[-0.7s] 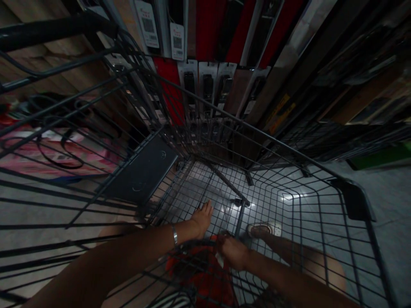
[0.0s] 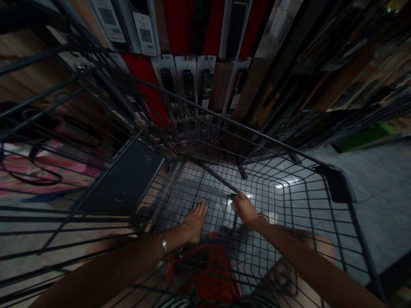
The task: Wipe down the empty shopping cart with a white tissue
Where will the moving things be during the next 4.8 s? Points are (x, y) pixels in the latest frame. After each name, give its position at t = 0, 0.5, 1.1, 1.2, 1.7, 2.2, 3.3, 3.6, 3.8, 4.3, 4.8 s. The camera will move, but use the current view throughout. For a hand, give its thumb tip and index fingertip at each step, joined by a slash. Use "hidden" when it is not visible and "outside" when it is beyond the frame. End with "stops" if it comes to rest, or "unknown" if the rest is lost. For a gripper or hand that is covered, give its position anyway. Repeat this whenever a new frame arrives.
crumpled white tissue: (232, 203) (230, 235) (254, 195) (251, 196) (248, 203) (244, 206) hidden hidden (226, 220) (229, 218) (221, 248)
left hand: (194, 238)/(206, 208) (192, 237)/(206, 208) (216, 222)/(227, 202) (215, 223)/(225, 203) (214, 228)/(225, 203) (213, 229)/(225, 203) (213, 232)/(226, 203) (213, 232)/(226, 203) (213, 232)/(227, 205) (208, 226)/(223, 209) (205, 241)/(223, 217)
right hand: (239, 204)/(233, 205) (234, 240)/(230, 238) (257, 189)/(255, 190) (255, 191)/(253, 193) (254, 211)/(248, 207) (250, 210)/(244, 207) (241, 247)/(234, 243) unknown

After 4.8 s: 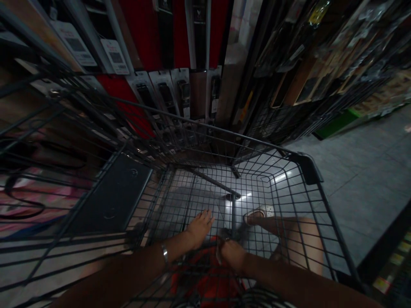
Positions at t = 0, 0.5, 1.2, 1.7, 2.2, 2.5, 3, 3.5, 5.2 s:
crumpled white tissue: (219, 249) (220, 259) (221, 238) (220, 256) (220, 253) (227, 211) (225, 243) (224, 259) hidden
left hand: (202, 245)/(217, 218) (195, 246)/(215, 220) (195, 252)/(216, 219) (198, 252)/(216, 219) (199, 248)/(216, 219) (208, 249)/(217, 225) (206, 252)/(217, 230) (205, 243)/(214, 227) (190, 216)/(198, 212)
right hand: (225, 258)/(221, 253) (226, 260)/(223, 260) (226, 237)/(223, 237) (228, 259)/(222, 253) (227, 256)/(224, 257) (234, 215)/(227, 214) (231, 249)/(226, 247) (230, 266)/(225, 262) unknown

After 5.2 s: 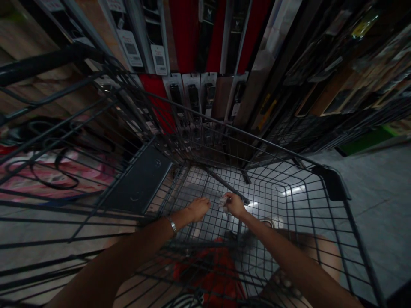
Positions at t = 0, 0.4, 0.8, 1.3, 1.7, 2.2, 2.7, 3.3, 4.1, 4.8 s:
crumpled white tissue: hidden (223, 200) (217, 222) (213, 247) (219, 197) (211, 231) (205, 256) (216, 204) (205, 254) (209, 208)
left hand: (202, 212)/(210, 209) (204, 212)/(209, 213) (206, 212)/(210, 213) (205, 213)/(209, 214) (206, 212)/(208, 212) (207, 212)/(209, 213) (206, 212)/(209, 214) (206, 211)/(208, 212) (196, 206)/(206, 195) (198, 210)/(203, 192)

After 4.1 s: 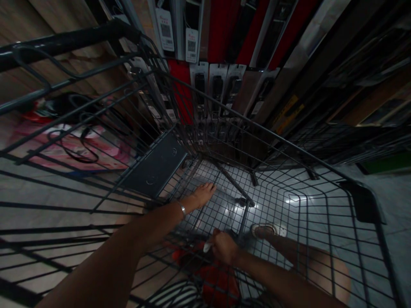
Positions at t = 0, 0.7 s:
crumpled white tissue: (207, 246) (216, 203)
right hand: (215, 245)/(208, 246) (220, 205)/(213, 202)

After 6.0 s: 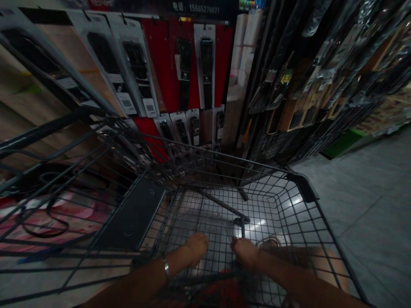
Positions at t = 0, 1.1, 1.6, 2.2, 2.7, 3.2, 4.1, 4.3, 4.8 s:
crumpled white tissue: (233, 247) (239, 207) (223, 217) (199, 232) (148, 223) (132, 233) (166, 206) (171, 211) hidden
left hand: (197, 264)/(211, 247) (212, 255)/(223, 228) (229, 258)/(227, 244) (173, 198)/(174, 186) (52, 196)/(20, 172) (26, 241)/outside (48, 302)/(24, 259) (73, 306)/(55, 251) outside/(125, 243)
right hand: (242, 259)/(235, 252) (245, 209)/(239, 212) (245, 208)/(240, 211) (205, 233)/(200, 234) (156, 224)/(147, 223) (140, 235)/(135, 234) (169, 209)/(169, 209) (173, 213)/(174, 212) unknown

